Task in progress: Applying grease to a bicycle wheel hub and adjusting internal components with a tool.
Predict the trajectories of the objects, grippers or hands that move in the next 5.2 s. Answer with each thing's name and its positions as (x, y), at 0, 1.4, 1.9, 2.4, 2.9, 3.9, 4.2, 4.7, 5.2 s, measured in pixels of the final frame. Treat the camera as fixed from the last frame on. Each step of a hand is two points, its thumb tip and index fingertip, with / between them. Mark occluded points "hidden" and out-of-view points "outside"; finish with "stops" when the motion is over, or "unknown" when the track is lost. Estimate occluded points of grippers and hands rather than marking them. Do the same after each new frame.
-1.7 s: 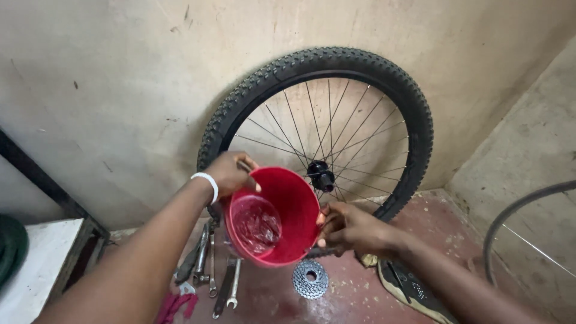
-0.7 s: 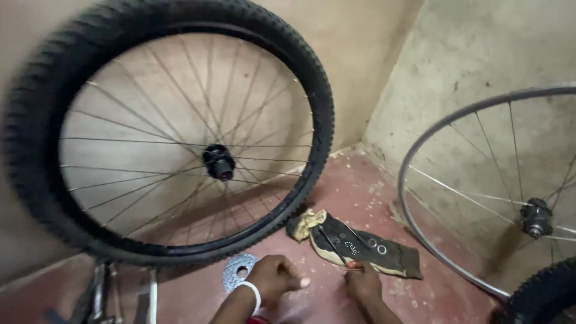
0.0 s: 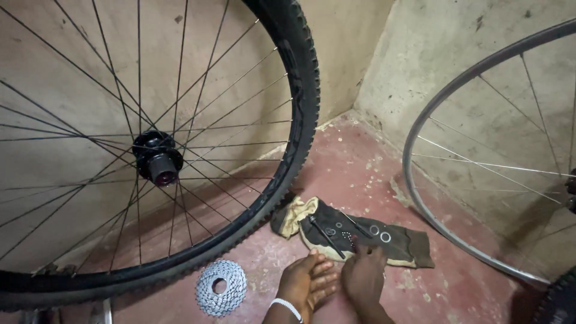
left hand: (313, 252)/(323, 258) outside/(74, 236) outside outside outside outside/(8, 159) outside outside (12, 140)/(25, 153)
right hand: (353, 260)/(355, 237) (88, 288)/(64, 293) (155, 189)/(140, 195) (130, 189)/(120, 176) (115, 217)/(110, 180) (123, 206)/(119, 186) (90, 233)/(110, 181) (99, 209)/(99, 182) (99, 213)/(92, 182)

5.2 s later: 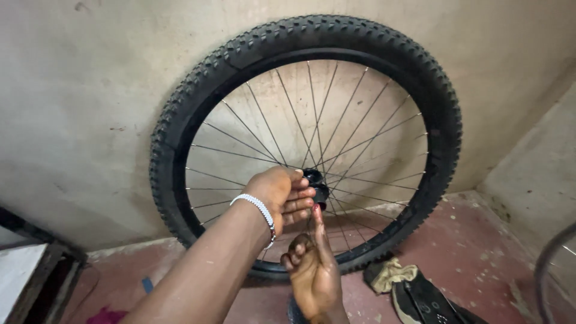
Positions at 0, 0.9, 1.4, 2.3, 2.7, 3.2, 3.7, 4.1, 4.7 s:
left hand: (296, 173)/(303, 183) (349, 182)/(357, 194) (341, 185)/(348, 196) (290, 149)/(295, 158) (305, 146)/(306, 159) (305, 148)/(306, 160) (264, 154)/(270, 169) (271, 147)/(272, 151) (313, 185)/(306, 178)
right hand: (321, 228)/(313, 205) outside/(461, 322) outside/(461, 318) (296, 231)/(311, 210) (294, 222)/(310, 206) (306, 211)/(312, 198) (306, 223)/(309, 206) (330, 238)/(332, 225) (412, 295)/(416, 285)

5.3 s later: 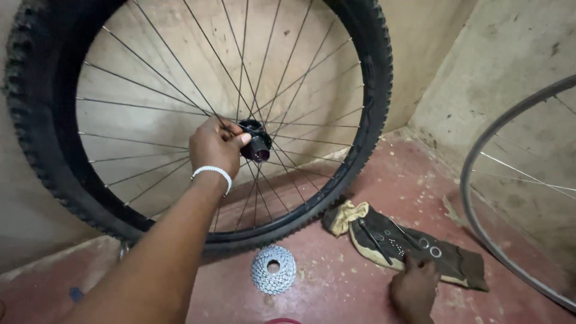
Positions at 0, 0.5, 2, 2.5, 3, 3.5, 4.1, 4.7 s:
left hand: (242, 140)/(237, 136) (241, 139)/(236, 135) outside/(237, 321) outside (250, 268)/(254, 266) (214, 155)/(206, 146) (218, 154)/(218, 153) (223, 154)/(221, 153)
right hand: (404, 275)/(407, 253) (404, 259)/(411, 255) outside outside (395, 287)/(385, 273) (412, 258)/(406, 248) (405, 262)/(397, 244) (399, 248)/(402, 240)

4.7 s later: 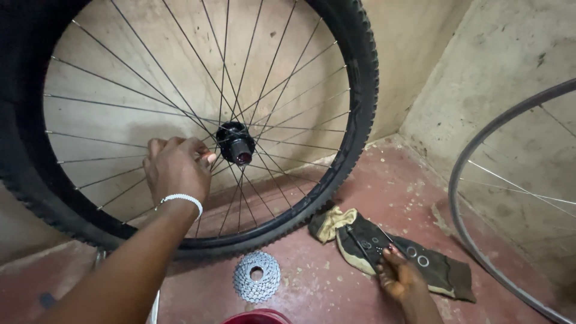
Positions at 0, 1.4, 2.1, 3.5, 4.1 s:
black bicycle wheel with knobby tire: (235, 140) (222, 125) (234, 135) stops
left hand: (207, 158)/(205, 157) (173, 73)/(182, 86) (205, 94)/(198, 97) (206, 97)/(195, 95) (209, 99)/(194, 96)
right hand: (388, 255)/(391, 246) (259, 175)/(258, 159) (245, 174)/(245, 160) (212, 192)/(228, 148) (221, 173)/(224, 154)

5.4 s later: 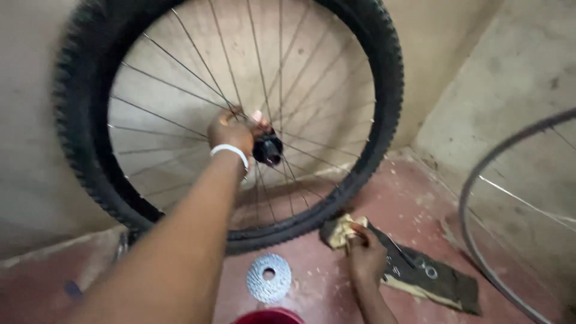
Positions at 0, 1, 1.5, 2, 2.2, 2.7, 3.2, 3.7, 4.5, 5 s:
red plastic grease tub: (268, 318) (268, 318) (268, 318) (268, 318) (268, 318) (268, 318) (268, 318) outside (253, 303) (236, 307)
left hand: (255, 116)/(242, 109) (258, 115)/(244, 109) (256, 116)/(243, 110) (255, 116)/(242, 109) (256, 115)/(241, 108) (255, 116)/(242, 109) (254, 128)/(232, 117) outside (203, 288)/(176, 281) (190, 272)/(157, 292)
right hand: (358, 242)/(355, 229) (389, 273)/(392, 264) (388, 267)/(393, 262) (382, 264)/(390, 264) (387, 259)/(393, 265) (391, 267)/(391, 261) (361, 251)/(360, 235) (336, 299)/(326, 283) (407, 299)/outside (425, 298)/(328, 323)

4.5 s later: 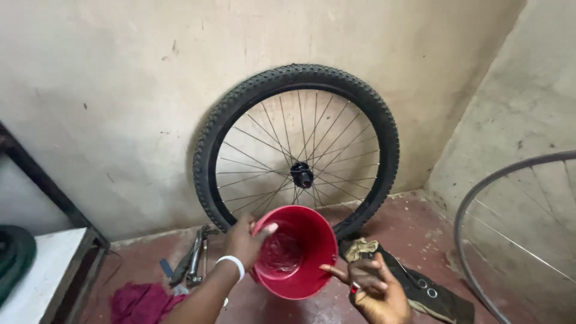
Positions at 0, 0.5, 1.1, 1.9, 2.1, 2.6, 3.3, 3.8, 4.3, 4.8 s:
red plastic grease tub: (292, 253) (282, 254) (279, 240) (288, 236) (320, 205) (292, 218) (290, 227) (286, 252) (289, 288) (281, 275)
left hand: (271, 229)/(257, 226) (266, 221)/(247, 231) (265, 208)/(246, 205) (282, 190)/(266, 194) (288, 179)/(271, 193) (290, 188)/(263, 185) (291, 195)/(267, 193) (281, 223)/(260, 228) (276, 278)/(273, 253) (298, 225)/(286, 232)
right hand: (378, 253)/(326, 270) (378, 240)/(329, 242) (373, 257)/(325, 267) (344, 284)/(337, 255) (349, 305)/(341, 275) (367, 260)/(354, 243) (335, 264)/(323, 253) (355, 266)/(349, 255) (413, 301)/(411, 293) (411, 295)/(406, 277)

